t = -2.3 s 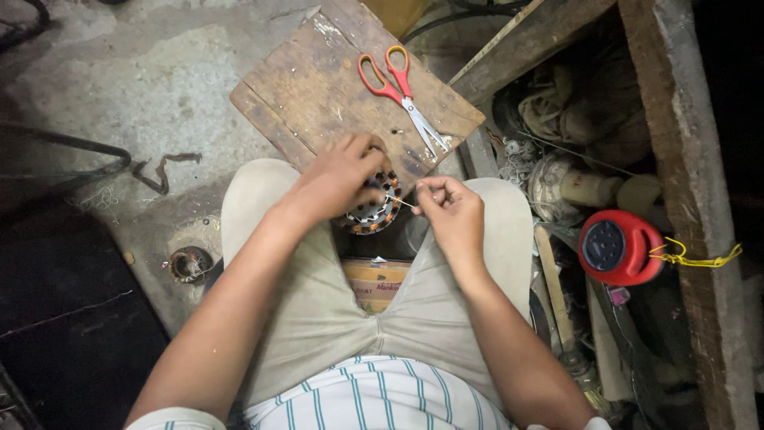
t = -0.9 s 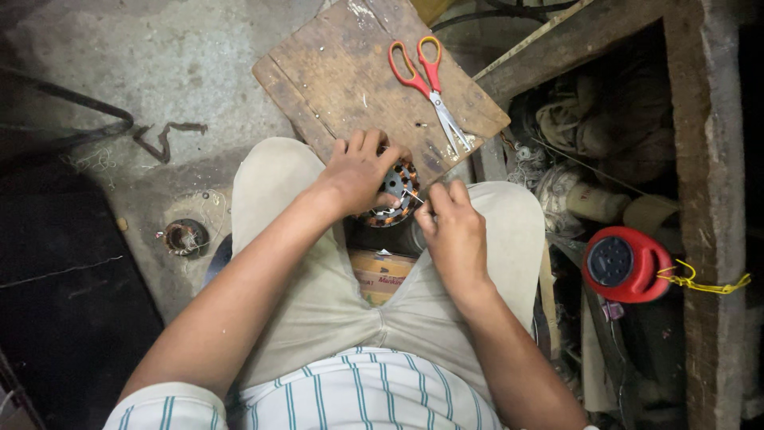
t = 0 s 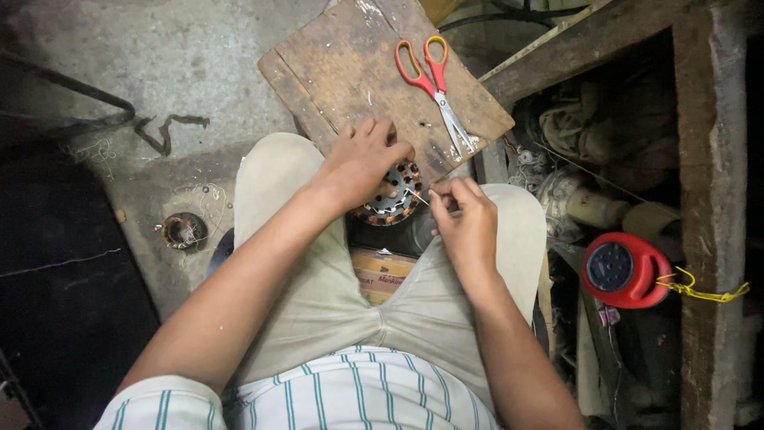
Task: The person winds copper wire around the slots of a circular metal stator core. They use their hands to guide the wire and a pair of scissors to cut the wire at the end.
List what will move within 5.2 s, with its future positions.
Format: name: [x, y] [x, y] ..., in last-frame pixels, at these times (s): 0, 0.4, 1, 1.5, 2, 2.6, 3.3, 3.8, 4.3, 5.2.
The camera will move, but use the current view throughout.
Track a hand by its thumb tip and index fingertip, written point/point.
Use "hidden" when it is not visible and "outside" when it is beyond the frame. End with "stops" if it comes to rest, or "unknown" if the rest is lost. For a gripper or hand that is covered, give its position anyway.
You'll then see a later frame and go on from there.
thin white wire strand: [419, 197] [414, 195] [408, 197] [416, 195] [402, 196] [384, 180] [413, 173] [420, 198] [422, 199] [422, 192]
left hand: [387, 193]/[407, 154] [393, 176]/[394, 173] [385, 191]/[386, 181] [381, 186]/[375, 184] [366, 176]/[362, 171] [345, 115]/[341, 129] [402, 136]/[403, 153] [384, 138]/[380, 139] [397, 231]/[415, 153] [399, 216]/[413, 144]
right hand: [430, 194]/[433, 191] [422, 195]/[422, 188] [416, 195]/[419, 183] [426, 191]/[425, 179] [391, 221]/[412, 168] [382, 229]/[416, 165] [413, 194]/[414, 174] [442, 180]/[442, 184] [435, 203]/[446, 206] [429, 204]/[438, 206]

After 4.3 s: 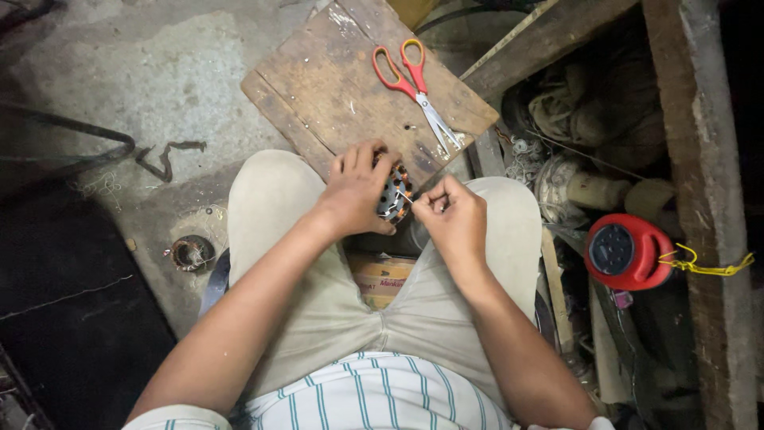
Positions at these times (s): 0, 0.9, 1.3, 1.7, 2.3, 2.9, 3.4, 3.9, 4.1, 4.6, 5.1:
round metal stator with copper coils: [378, 191] [379, 189] [375, 190] [372, 189] [370, 190] [366, 189] [367, 190] [363, 191] [363, 191] [371, 186] [369, 188]
thin white wire strand: [406, 198] [404, 192] [400, 191] [402, 190] [400, 190] [398, 181] [375, 181] [376, 185] [391, 174] [401, 185] [399, 190]
left hand: [386, 233]/[394, 154] [387, 217]/[391, 145] [373, 195]/[377, 168] [378, 189]/[378, 175] [376, 185]/[377, 177] [351, 182]/[344, 174] [346, 169]/[341, 176] [352, 173]/[357, 181] [369, 149]/[369, 153] [364, 146]/[361, 139] [370, 164]/[368, 159]
right hand: [419, 202]/[430, 203] [411, 203]/[421, 205] [408, 203]/[416, 203] [416, 188]/[409, 174] [414, 188]/[403, 175] [413, 181]/[402, 169] [406, 192]/[398, 172] [390, 195]/[385, 184] [410, 175]/[408, 165] [417, 179]/[422, 177] [415, 188]/[424, 190]

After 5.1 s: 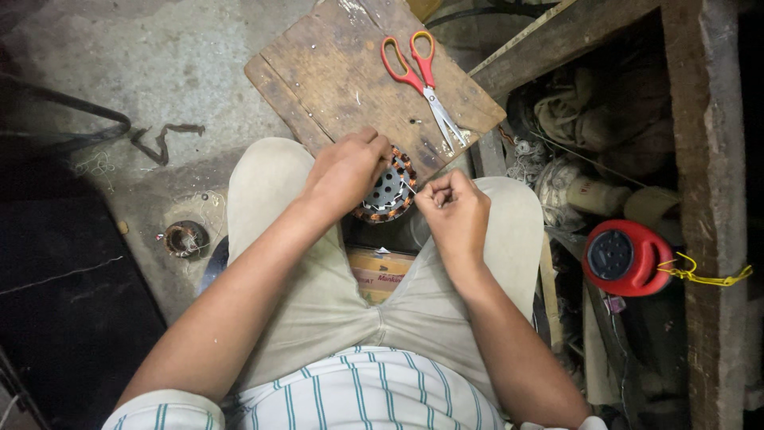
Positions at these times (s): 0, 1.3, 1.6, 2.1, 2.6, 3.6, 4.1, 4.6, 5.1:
thin white wire strand: [411, 189] [402, 175] [388, 179] [412, 184] [411, 187] [409, 187] [407, 191] [411, 187] [411, 177]
left hand: [384, 161]/[382, 156] [371, 170]/[368, 173] [371, 173]/[376, 173] [388, 153]/[382, 147] [388, 162]/[384, 152] [389, 167]/[384, 159] [389, 166]/[383, 159] [390, 185]/[390, 168] [384, 180]/[375, 170]
right hand: [427, 188]/[436, 191] [428, 174]/[417, 167] [402, 195]/[397, 181] [428, 173]/[429, 170] [425, 187]/[435, 190] [421, 190]/[429, 193] [413, 191]/[424, 194] [428, 180]/[427, 179] [432, 169]/[422, 164]

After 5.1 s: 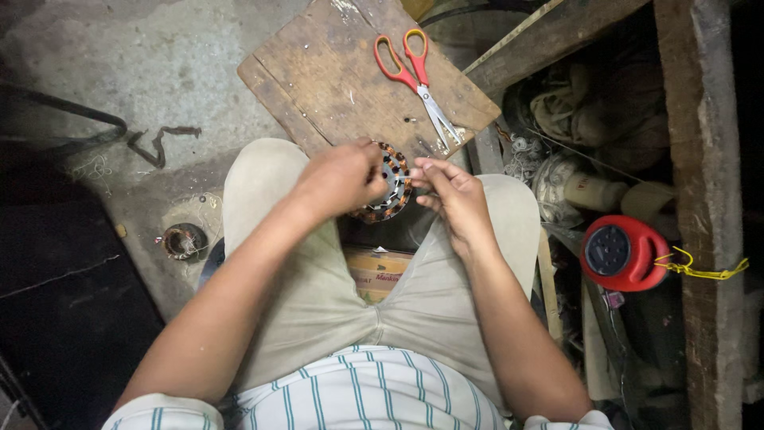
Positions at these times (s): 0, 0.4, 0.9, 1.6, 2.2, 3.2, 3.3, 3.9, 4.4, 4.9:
thin white wire strand: [406, 177] [400, 174] [377, 157] [395, 170] [407, 183] stops
left hand: [379, 180]/[370, 170] [375, 183]/[369, 183] [366, 134]/[371, 144] [370, 139]/[363, 140] [383, 177]/[386, 146] [384, 192]/[387, 149] [383, 192]/[388, 150] [385, 189]/[388, 151] [380, 175]/[392, 158] [388, 171]/[387, 165]
right hand: [427, 168]/[417, 163] [410, 182]/[406, 164] [397, 194]/[394, 154] [412, 170]/[409, 167] [412, 186]/[423, 190] [417, 187]/[428, 193] [419, 186]/[430, 190] [412, 188]/[418, 187] [417, 176]/[415, 175] [414, 171]/[410, 169]

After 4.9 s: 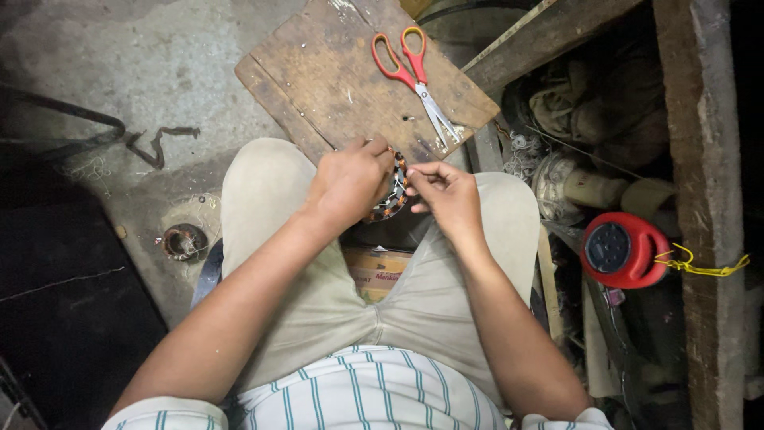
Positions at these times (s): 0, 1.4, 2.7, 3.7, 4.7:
thin white wire strand: [402, 183] [389, 164] [406, 182] [405, 180] [414, 163]
left hand: [386, 173]/[385, 167] [375, 151]/[378, 152] [391, 203]/[392, 129] [396, 169]/[393, 161] [405, 169]/[402, 160]
right hand: [412, 173]/[408, 171] [398, 179]/[396, 167] [420, 181]/[423, 171] [416, 178]/[422, 172] [434, 157]/[427, 153]

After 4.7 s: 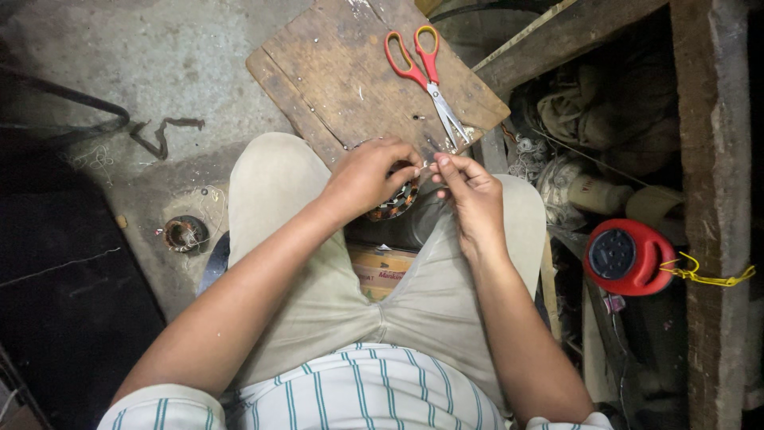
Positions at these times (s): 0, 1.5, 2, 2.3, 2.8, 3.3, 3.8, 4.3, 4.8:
thin white wire strand: [425, 167] [428, 159] [422, 168] [426, 175] [416, 188] [412, 179] stops
left hand: [416, 173]/[414, 164] [420, 150]/[411, 154] [422, 160]/[415, 179] [413, 174]/[418, 164] [394, 155]/[391, 149] [386, 167]/[386, 161] stops
right hand: [445, 162]/[437, 157] [440, 166]/[434, 160] [427, 176]/[432, 169] [438, 169]/[430, 170] [430, 179]/[431, 181] [419, 180]/[427, 184] [422, 181]/[425, 178] [419, 178]/[427, 179] [417, 181]/[427, 185]

